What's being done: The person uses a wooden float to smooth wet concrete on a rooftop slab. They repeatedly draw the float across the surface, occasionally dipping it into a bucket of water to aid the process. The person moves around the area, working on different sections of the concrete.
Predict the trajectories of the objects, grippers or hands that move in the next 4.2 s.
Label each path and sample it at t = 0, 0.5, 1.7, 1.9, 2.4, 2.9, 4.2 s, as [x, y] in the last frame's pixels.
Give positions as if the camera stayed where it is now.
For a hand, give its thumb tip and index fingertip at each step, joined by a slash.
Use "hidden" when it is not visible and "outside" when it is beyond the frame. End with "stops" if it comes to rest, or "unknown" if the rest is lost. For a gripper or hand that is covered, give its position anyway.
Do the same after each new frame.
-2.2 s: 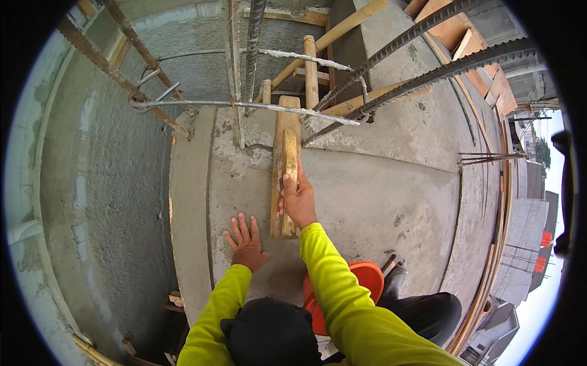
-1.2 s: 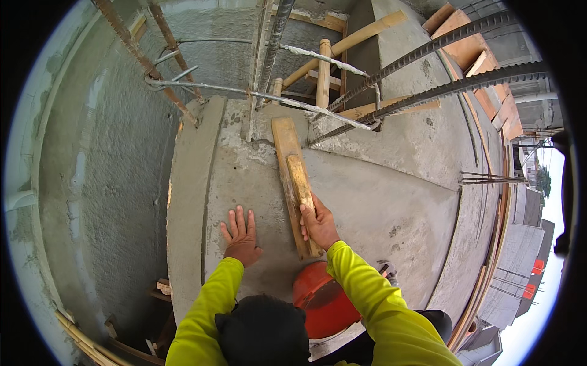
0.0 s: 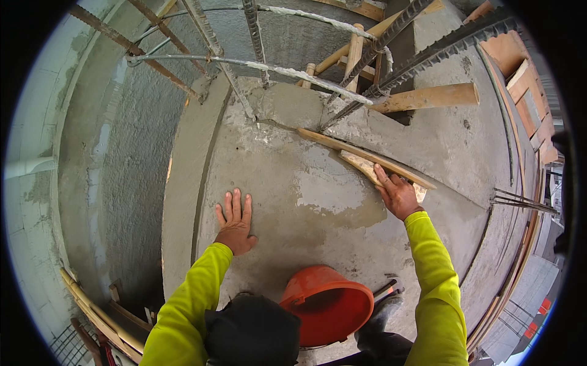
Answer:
wooden float: [369, 163] [382, 172] [426, 201] [360, 196] [408, 224] [362, 201] [331, 182]
right hand: [376, 187]/[372, 163] [390, 197]/[390, 172] [428, 227]/[435, 206] [374, 226]/[376, 201] [416, 246]/[422, 231] [379, 230]/[384, 211] [358, 214]/[362, 194]

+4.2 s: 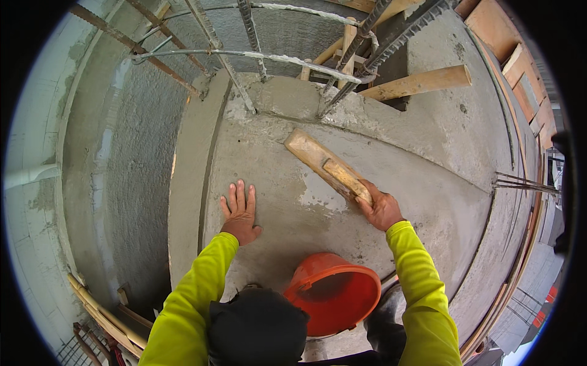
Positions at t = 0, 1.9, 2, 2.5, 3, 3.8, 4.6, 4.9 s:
wooden float: [332, 169] [429, 316] [414, 335] [382, 351] outside outside outside outside
orange plastic bucket: [333, 295] [333, 295] [331, 300] [285, 278] [288, 273] [293, 276] [472, 321] [513, 252]
left hand: [258, 230]/[248, 187] [261, 298]/[243, 275] [291, 317]/[282, 290] [249, 287]/[231, 283] [257, 277]/[247, 279] [251, 287]/[247, 292] [490, 310]/[490, 321] [536, 240]/[536, 239]
right hand: [360, 200]/[363, 180] [425, 326]/[420, 330] [408, 347]/[406, 350] outside outside outside outside outside

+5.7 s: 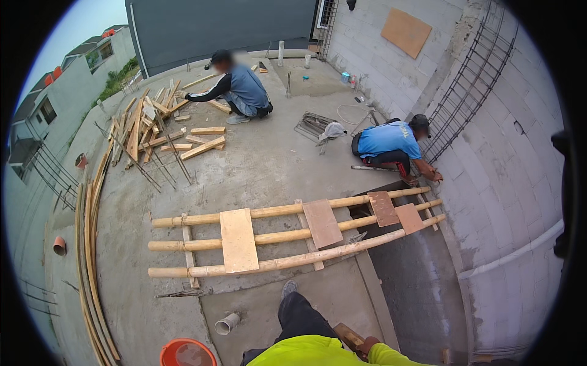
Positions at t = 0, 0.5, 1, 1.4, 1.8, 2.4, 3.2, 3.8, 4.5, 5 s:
wooden float: [351, 339] [379, 253] [345, 169] [335, 165] [330, 108] [336, 86] [355, 60] [336, 48] [316, 64] [313, 58]
orange plastic bucket: [188, 356] [199, 238] [230, 152] [253, 91] [277, 59] [294, 44] [309, 41] [303, 40] [295, 58] [292, 67]
left hand: [159, 364]/[162, 365] [165, 224]/[170, 226] [221, 130]/[224, 132] [250, 71]/[252, 73] [273, 38]/[274, 41] [294, 30]/[295, 32] [306, 29]/[307, 31] [302, 32]/[303, 33] [293, 51]/[293, 52] [289, 59]/[289, 59]
right hand: [356, 347]/[364, 351] [383, 268]/[388, 269] [341, 184]/[347, 191] [336, 174]/[341, 180] [335, 112]/[338, 117] [334, 89]/[335, 92] [357, 62]/[360, 64] [338, 50]/[340, 51] [319, 66]/[320, 66] [296, 57]/[295, 59]

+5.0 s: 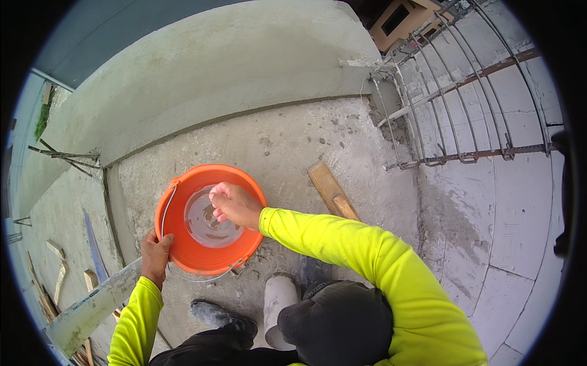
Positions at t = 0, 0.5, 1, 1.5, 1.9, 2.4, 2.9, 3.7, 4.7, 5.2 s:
wooden float: [336, 199] [336, 199] [336, 199] [351, 182] [312, 111] [305, 111] [308, 125] [290, 118] [291, 115] [277, 125]
orange plastic bucket: [211, 220] [253, 200] [231, 192] [190, 222] [181, 231] [176, 237] [173, 238] [169, 243] [177, 252] [179, 251]
left hand: [169, 236]/[169, 229] [201, 216]/[205, 202] [179, 208]/[185, 188] [146, 240]/[150, 226] [141, 248]/[143, 237] [139, 250]/[142, 240] [136, 247]/[140, 241] [137, 252]/[140, 246] [141, 258]/[136, 247] [142, 258]/[135, 247]
right hand: [212, 194]/[212, 198] [260, 178]/[252, 185] [349, 135]/[355, 127] [349, 192]/[344, 193] [316, 117]/[301, 119] [305, 118]/[291, 121] [313, 132]/[300, 135] [295, 122]/[280, 124] [308, 118]/[290, 121] [298, 125]/[279, 128]

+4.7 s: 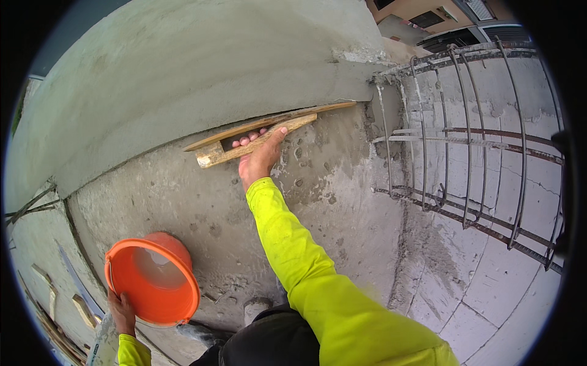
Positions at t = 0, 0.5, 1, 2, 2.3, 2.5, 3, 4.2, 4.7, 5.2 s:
wooden float: [264, 131] [246, 145] [226, 182] [256, 253] [256, 253] [257, 245] [233, 165] [149, 174] [221, 227] [215, 213]
orange plastic bucket: [153, 278] [155, 277] [158, 276] [161, 275] [151, 283] [154, 286] [158, 287] [158, 286] [152, 293] [152, 293]
left hand: [121, 293]/[114, 281] [121, 291]/[113, 279] [125, 294]/[119, 283] [145, 305]/[140, 294] [136, 318]/[129, 301] [137, 320]/[131, 304] [147, 320]/[142, 307] [148, 319]/[139, 308] [157, 282]/[162, 276] [75, 264]/[84, 244]
right hand: [287, 129]/[264, 131] [274, 139]/[249, 142] [248, 174]/[231, 176] [194, 178]/[185, 191] [286, 216]/[291, 216] [265, 242]/[267, 246] [294, 176]/[297, 156] [200, 156]/[188, 137] [280, 220]/[275, 208] [282, 212]/[275, 194]

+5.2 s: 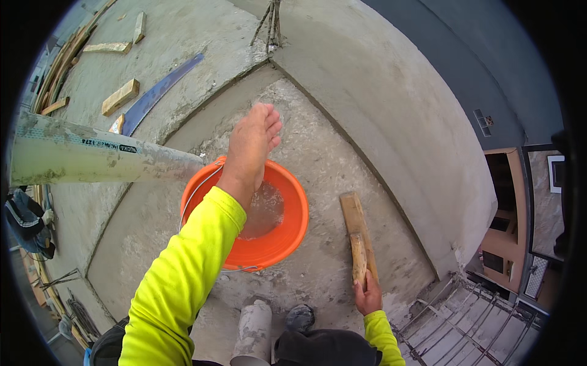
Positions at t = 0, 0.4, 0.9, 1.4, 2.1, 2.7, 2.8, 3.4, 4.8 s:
wooden float: [360, 245] [334, 172] [365, 234] [323, 118] [335, 136] [397, 236] [397, 236] [406, 234] [393, 200]
left hand: [258, 107]/[270, 112] [226, 193]/[234, 194] [302, 152]/[304, 149] [244, 199]/[242, 198] [249, 191]/[236, 186] [242, 193]/[240, 196] [244, 193]/[242, 197] [246, 194]/[232, 184] [253, 221]/[243, 203]
right hand: [356, 281]/[365, 269] [338, 203]/[347, 187] [361, 264]/[373, 250] [328, 144]/[333, 131] [335, 160]/[346, 140] [391, 258]/[405, 243] [392, 262]/[406, 248] [401, 255]/[414, 241] [381, 225]/[392, 208]

